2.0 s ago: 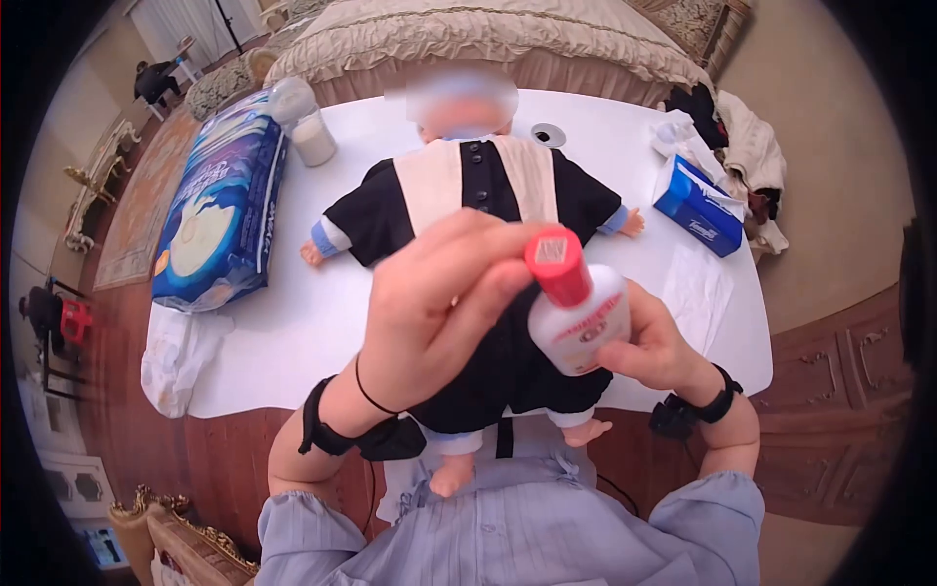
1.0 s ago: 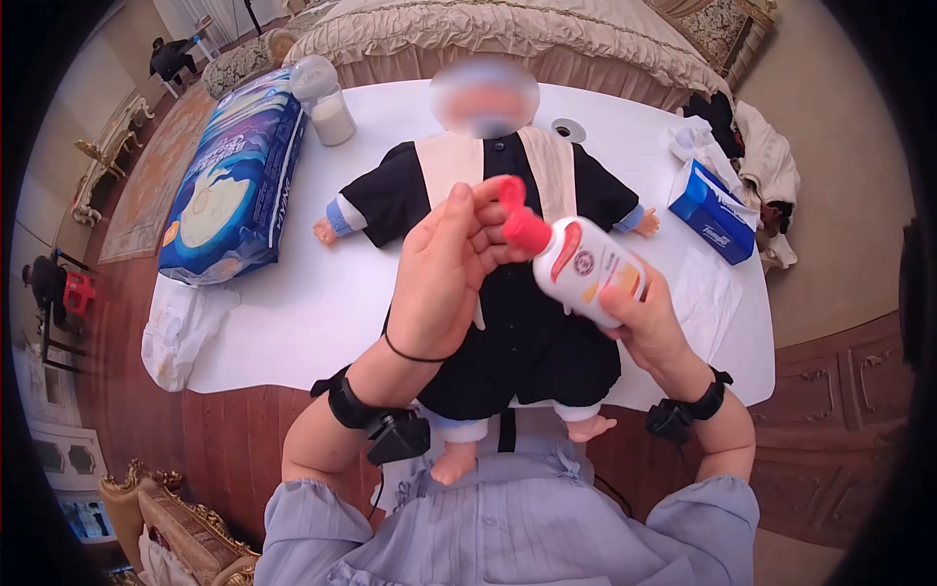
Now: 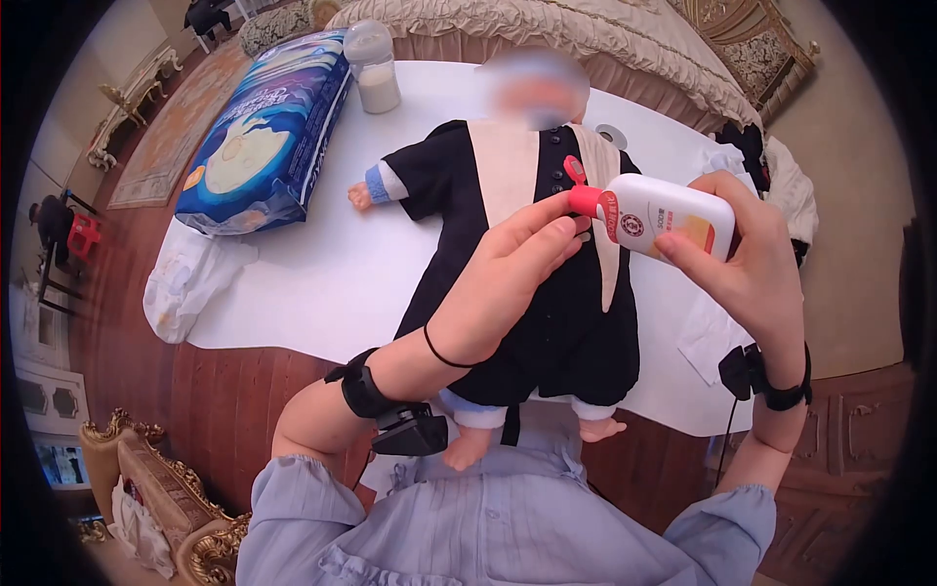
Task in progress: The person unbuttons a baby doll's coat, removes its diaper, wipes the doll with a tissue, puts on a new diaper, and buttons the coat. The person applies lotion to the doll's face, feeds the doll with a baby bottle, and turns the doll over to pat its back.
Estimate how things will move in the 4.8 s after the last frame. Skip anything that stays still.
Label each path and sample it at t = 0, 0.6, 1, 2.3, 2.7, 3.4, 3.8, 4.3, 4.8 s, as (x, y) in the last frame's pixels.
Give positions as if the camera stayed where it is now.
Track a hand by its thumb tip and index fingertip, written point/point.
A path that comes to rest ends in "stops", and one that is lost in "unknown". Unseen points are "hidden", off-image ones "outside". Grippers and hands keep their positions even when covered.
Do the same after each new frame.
white lotion bottle with red cap: (662, 217) (641, 246) (647, 268) (689, 145) stops
left hand: (566, 221)/(583, 201) (615, 228)/(615, 161) (650, 226)/(612, 122) (587, 210)/(595, 191) (574, 202)/(587, 187) (529, 96)/(607, 130) (545, 100)/(515, 66) (560, 119)/(545, 74) (553, 116)/(536, 73)
right hand: (664, 238)/(691, 211) (631, 279)/(624, 232) unknown

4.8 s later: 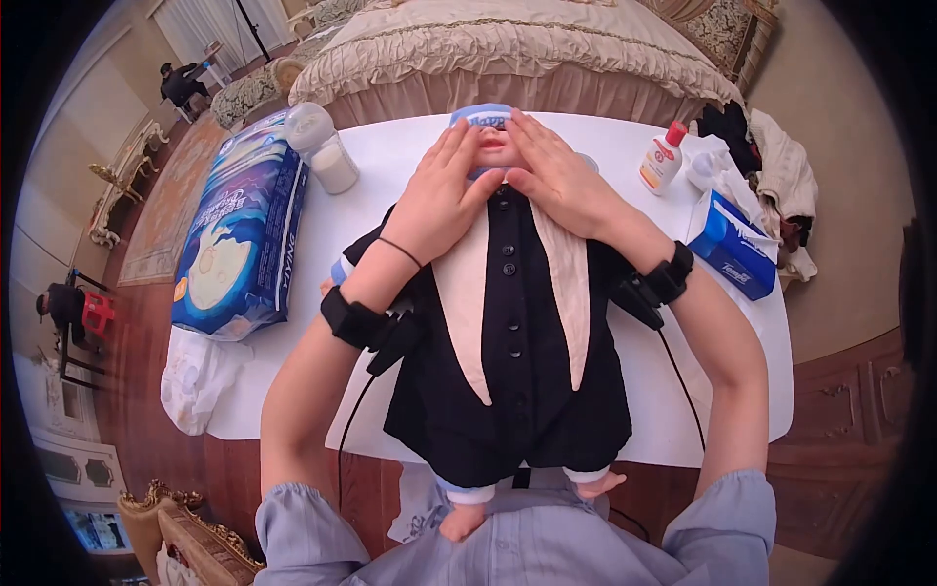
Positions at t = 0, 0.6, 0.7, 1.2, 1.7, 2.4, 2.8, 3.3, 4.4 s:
baby bottle with milk: (329, 161) (329, 161) (329, 161) (329, 161) (329, 161) (329, 161) (329, 161) (329, 161) (436, 233)
clear baby bottle cap: (307, 125) (307, 125) (307, 125) (307, 125) (307, 125) (307, 125) (307, 125) (307, 125) (345, 156)
left hand: (496, 178)/(472, 129) (485, 191)/(461, 142) (493, 192)/(467, 139) (494, 199)/(470, 141) (498, 177)/(470, 128) (482, 189)/(454, 148) (491, 185)/(460, 141) (486, 188)/(461, 140) (438, 225)/(316, 115)
right hand: (506, 184)/(511, 124) (517, 204)/(522, 137) (514, 209)/(517, 138) (508, 215)/(503, 143) (493, 208)/(501, 134) (514, 200)/(530, 147) (499, 192)/(518, 138) (493, 196)/(512, 140) (426, 343)/(459, 168)

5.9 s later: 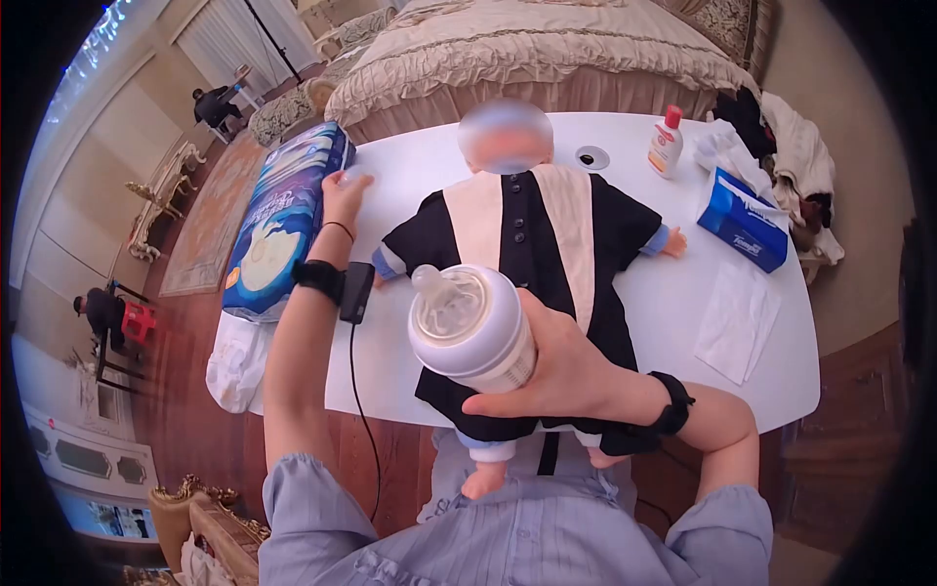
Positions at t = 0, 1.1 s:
baby bottle with milk: (486, 340) (557, 225)
clear baby bottle cap: (356, 177) (362, 206)
left hand: (368, 179)/(348, 172) (413, 286)/(423, 268)
right hand: (471, 409)/(479, 306) (526, 276)/(550, 199)

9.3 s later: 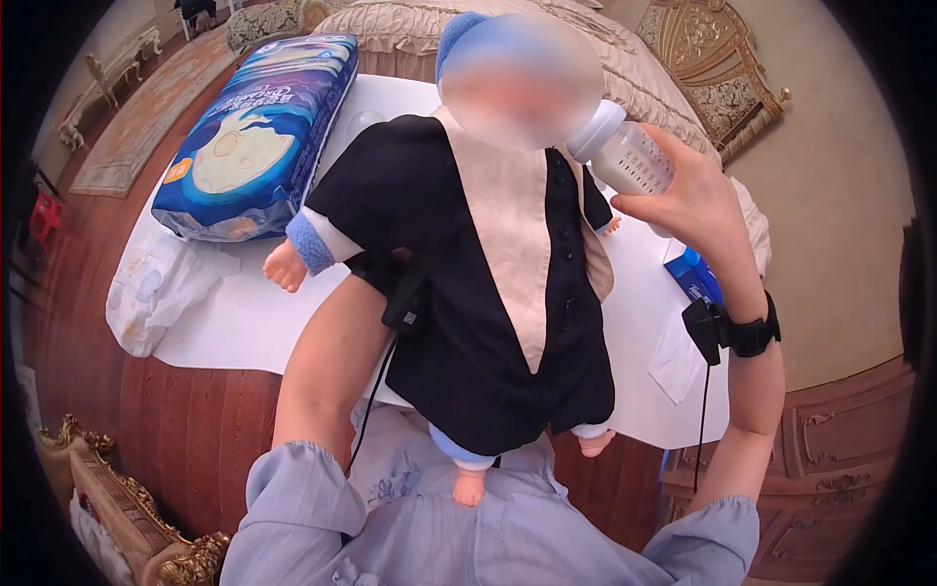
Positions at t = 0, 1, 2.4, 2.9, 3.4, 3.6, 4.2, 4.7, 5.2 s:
baby bottle with milk: (627, 156) (627, 155) (623, 156) (622, 156) (622, 156) (620, 158) (640, 185) (660, 222) (643, 236)

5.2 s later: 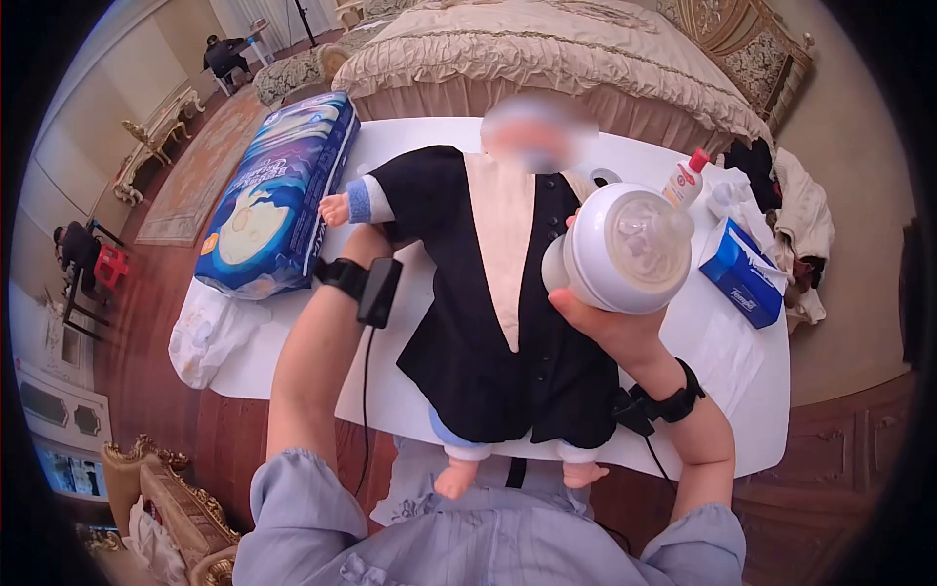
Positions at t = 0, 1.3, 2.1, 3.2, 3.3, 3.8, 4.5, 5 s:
baby bottle with milk: (608, 255) (578, 257) (634, 303) (393, 104) (364, 106) (367, 146) (372, 152) (372, 157)
clear baby bottle cap: hidden (416, 127) (622, 255) (350, 43) (331, 60) (351, 109) (354, 116) (357, 121)
left hand: (397, 190)/(413, 177) (426, 133)/(398, 104) (617, 295)/(600, 143) (409, 92)/(372, 69) (374, 88)/(346, 78) (379, 131)/(356, 120) (384, 136)/(345, 121) (544, 235)/(548, 187)
right hand: (552, 291)/(593, 216) (539, 307)/(596, 205) (562, 319)/(615, 221) (580, 290)/(617, 200) (567, 291)/(588, 223) (533, 302)/(543, 251) (532, 306)/(542, 258) (596, 256)/(622, 213)

